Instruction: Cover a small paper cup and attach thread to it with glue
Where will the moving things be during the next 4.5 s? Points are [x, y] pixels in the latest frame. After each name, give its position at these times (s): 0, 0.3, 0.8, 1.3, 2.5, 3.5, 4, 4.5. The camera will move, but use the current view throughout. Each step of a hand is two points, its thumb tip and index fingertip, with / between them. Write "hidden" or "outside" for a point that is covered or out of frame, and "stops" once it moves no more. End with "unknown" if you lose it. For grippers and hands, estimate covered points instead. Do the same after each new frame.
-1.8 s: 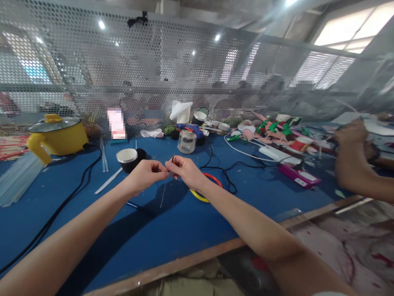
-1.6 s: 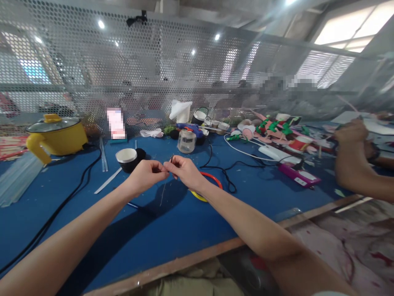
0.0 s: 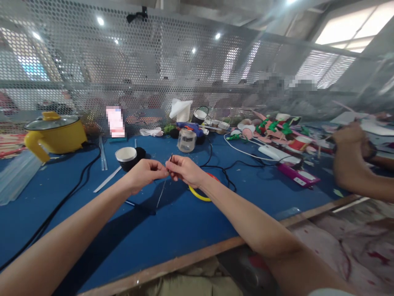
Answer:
thin metal wire wrapped in black thread: [166, 179] [165, 176] [166, 174] [165, 173] [166, 174] [166, 171] [166, 172] [169, 169]

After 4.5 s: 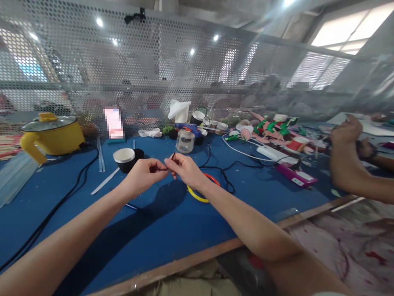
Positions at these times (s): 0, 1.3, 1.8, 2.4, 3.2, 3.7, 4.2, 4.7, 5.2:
thin metal wire wrapped in black thread: [167, 171] [157, 168] [158, 168] [164, 174] [167, 167] [163, 170] [167, 171] stops
left hand: [170, 172]/[166, 174] [163, 163]/[158, 165] [164, 163]/[159, 166] [169, 169]/[162, 174] [164, 164]/[165, 168] [164, 168]/[162, 169] [170, 170]/[166, 174] stops
right hand: [164, 160]/[168, 167] [167, 164]/[174, 162] [173, 160]/[180, 161] [164, 164]/[165, 166] [166, 159]/[170, 162] [161, 161]/[168, 166] [165, 162]/[169, 168] [164, 162]/[171, 167] [164, 163]/[173, 170]

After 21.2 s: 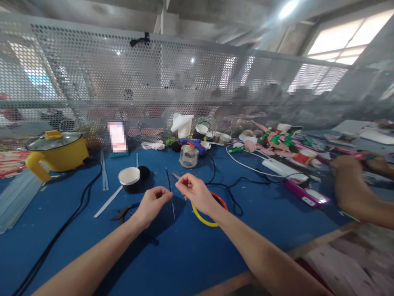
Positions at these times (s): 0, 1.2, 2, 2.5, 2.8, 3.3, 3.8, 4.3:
thin metal wire wrapped in black thread: [171, 193] [178, 197] [177, 194] [179, 195] [178, 196] [179, 196] [178, 197] [170, 190]
left hand: [176, 192]/[170, 198] [182, 199]/[176, 204] [179, 197]/[173, 201] [179, 200]/[177, 201] [180, 199]/[176, 202] [180, 200]/[176, 202] [180, 200]/[176, 203] [175, 191]/[170, 194]
right hand: [176, 183]/[180, 186] [175, 191]/[178, 194] [173, 188]/[180, 193] stops

